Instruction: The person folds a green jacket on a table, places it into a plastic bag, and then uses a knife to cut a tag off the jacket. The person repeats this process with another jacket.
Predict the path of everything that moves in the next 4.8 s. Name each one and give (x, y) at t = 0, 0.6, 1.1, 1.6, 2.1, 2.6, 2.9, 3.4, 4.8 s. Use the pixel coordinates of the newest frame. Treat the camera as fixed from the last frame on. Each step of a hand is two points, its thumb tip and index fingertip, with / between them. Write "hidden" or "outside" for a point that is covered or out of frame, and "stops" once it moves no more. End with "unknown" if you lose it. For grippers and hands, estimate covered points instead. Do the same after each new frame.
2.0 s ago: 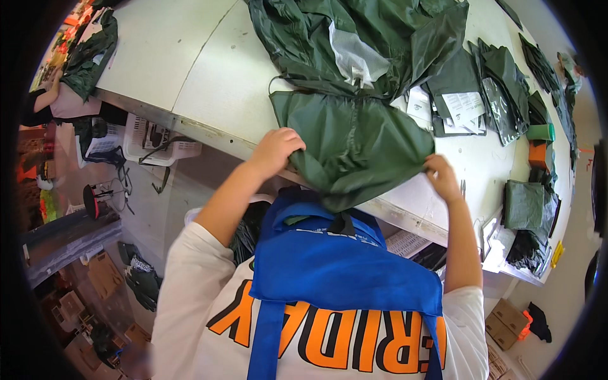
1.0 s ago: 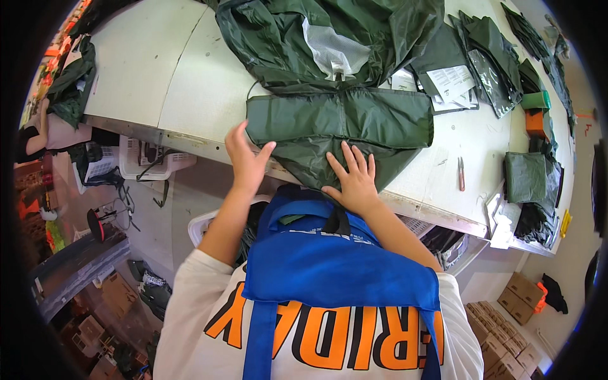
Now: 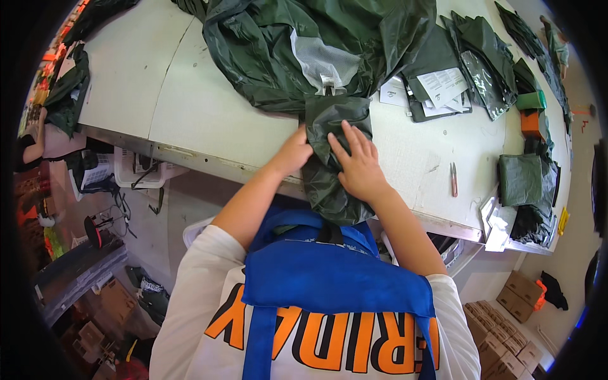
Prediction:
green rain jacket: (325, 66) (322, 67) (323, 70) (324, 66) (326, 65) (327, 64) (316, 34) (306, 22) (316, 67)
left hand: (320, 141)/(329, 123) (333, 167)/(341, 139) (336, 176)/(338, 158) (333, 191)/(336, 174) (331, 172)/(333, 168) (337, 158)/(340, 149) (343, 147)/(339, 144) (342, 123)/(341, 117) (354, 146)/(353, 143)
right hand: (345, 170)/(335, 136) (377, 174)/(359, 152) (351, 157)/(365, 142) (362, 92)/(372, 75) (362, 175)/(368, 159) (351, 158)/(351, 142) (352, 146)/(355, 127) (366, 128)/(365, 118) (382, 145)/(378, 137)

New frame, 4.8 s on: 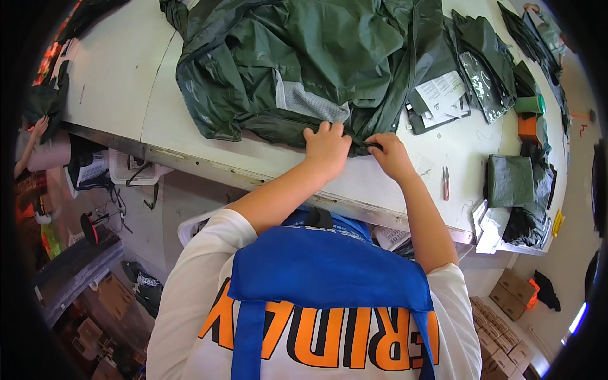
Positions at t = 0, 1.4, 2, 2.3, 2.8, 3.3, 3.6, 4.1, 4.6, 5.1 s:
green rain jacket: (309, 68) (314, 72) (315, 81) (311, 89) (315, 84) (329, 85) (335, 84) (330, 87) (327, 85) (325, 86)
thread snips with reddish handles: (446, 183) (446, 183) (446, 183) (446, 183) (446, 183) (446, 183) (455, 178) (394, 134) (389, 129) (390, 126)
left hand: (345, 150)/(345, 147) (352, 161)/(346, 154) (257, 162)/(253, 163) (300, 168)/(299, 161) (364, 115)/(355, 101) (375, 123)/(369, 116) (378, 123)/(379, 111) (375, 122)/(368, 113) stops
right hand: (373, 150)/(370, 141) (363, 162)/(362, 154) (384, 181)/(389, 177) (360, 114)/(372, 103) (385, 116)/(388, 113) (445, 182)/(457, 177) (453, 186)/(454, 182) (392, 150)/(403, 132) (389, 145)/(398, 127) (390, 142)/(398, 126)

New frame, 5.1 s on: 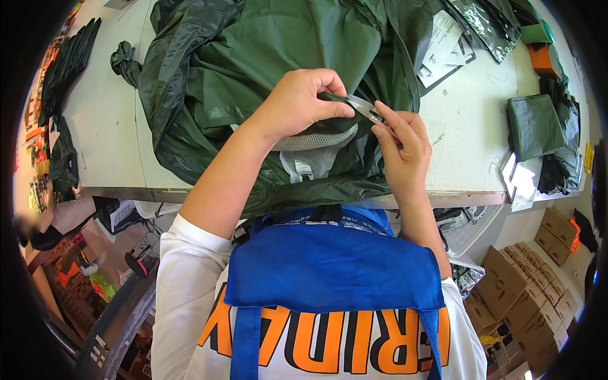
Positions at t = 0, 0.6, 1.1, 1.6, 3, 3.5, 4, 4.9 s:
green rain jacket: (275, 90) (274, 91) (270, 91) (268, 91) (270, 89) (274, 92) (278, 102) (276, 143)
thread snips with reddish handles: (369, 111) (369, 112) (374, 111) (383, 112) (375, 111) (313, 193) (400, 138) (304, 200)
left hand: (351, 111)/(340, 104) (351, 112)/(341, 105) (349, 113)/(340, 106) (349, 113)/(341, 105) (340, 92)/(340, 91) (166, 126)/(155, 122) (186, 156)/(203, 143) (251, 203)/(267, 179)
right hand: (377, 127)/(380, 106) (377, 129)/(380, 107) (379, 124)/(376, 105) (387, 129)/(386, 108) (384, 118)/(380, 102) (312, 198)/(310, 192) (398, 142)/(390, 133) (316, 208)/(295, 190)

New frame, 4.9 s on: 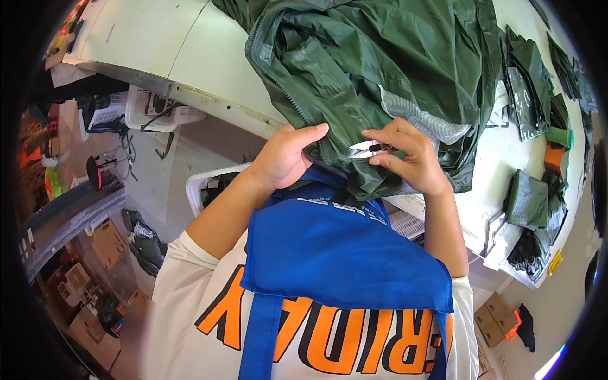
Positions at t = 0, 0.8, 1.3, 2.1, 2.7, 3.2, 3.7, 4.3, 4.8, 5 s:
green rain jacket: (380, 85) (384, 86) (384, 83) (387, 86) (386, 91) (390, 94) (387, 78) (390, 96) (361, 74) (339, 41)
thread snips with reddish handles: (368, 149) (361, 158) (360, 162) (360, 165) (381, 181) (370, 182) (371, 165) (492, 192) (417, 99) (312, 45)
left hand: (324, 124)/(342, 113) (335, 153)/(341, 129) (332, 153)/(339, 131) (335, 154)/(340, 133) (336, 128)/(348, 129) (346, 125)/(355, 131) (339, 152)/(359, 146) (264, 43)/(231, 24) (213, 75)/(215, 73) (216, 41)/(219, 35)
right hand: (375, 162)/(368, 135) (371, 169)/(365, 148) (371, 170)/(367, 149) (368, 173)/(365, 155) (383, 193)/(390, 166) (384, 198)/(386, 174) (367, 179)/(379, 159) (468, 190)/(464, 181) (387, 99)/(374, 96) (303, 57)/(291, 74)

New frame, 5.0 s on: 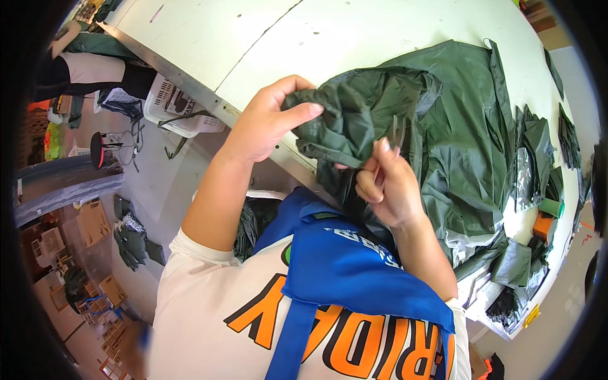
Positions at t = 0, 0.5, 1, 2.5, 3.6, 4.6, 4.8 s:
green rain jacket: (423, 147) (431, 153) (454, 168) (453, 165) (428, 153) (430, 144) (429, 148)
thread snips with reddish handles: (397, 138) (433, 170) (430, 207) (478, 179) (442, 215) (391, 194) (393, 204)
left hand: (318, 102)/(315, 90) (340, 139)/(348, 130) (389, 164)/(387, 167) (386, 209)/(409, 198) (330, 103)/(336, 93) (349, 152)/(347, 145) (349, 143)/(344, 134)
right hand: (388, 146)/(372, 156) (412, 166)/(411, 168) (419, 215)/(451, 186) (443, 171)/(460, 180) (433, 213)/(433, 201) (406, 189)/(404, 170) (398, 201)/(402, 180)

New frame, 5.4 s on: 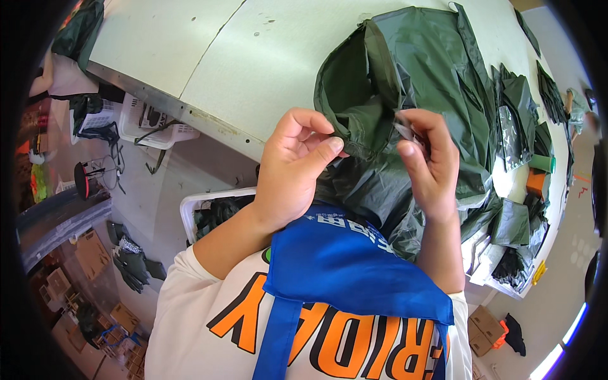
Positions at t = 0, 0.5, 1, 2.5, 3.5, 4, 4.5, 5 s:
green rain jacket: (404, 114) (409, 112) (410, 116) (406, 118) (440, 108) (441, 113) (440, 119) (443, 121)
thread snips with reddish handles: (409, 131) (378, 152) (390, 185) (381, 157) (456, 147) (499, 140) (459, 174) (455, 175)
left hand: (337, 143)/(327, 127) (344, 146)/(320, 128) (348, 152)/(349, 124) (293, 121)/(293, 103) (424, 126)/(418, 111) (422, 156)/(433, 120) (419, 164)/(424, 126) (421, 167)/(427, 128)
right hand: (392, 148)/(403, 117) (376, 167)/(383, 136) (397, 166)/(404, 160) (367, 158)/(372, 156) (432, 148)/(446, 135) (483, 157)/(475, 157) (448, 185)/(467, 171) (445, 188)/(467, 170)

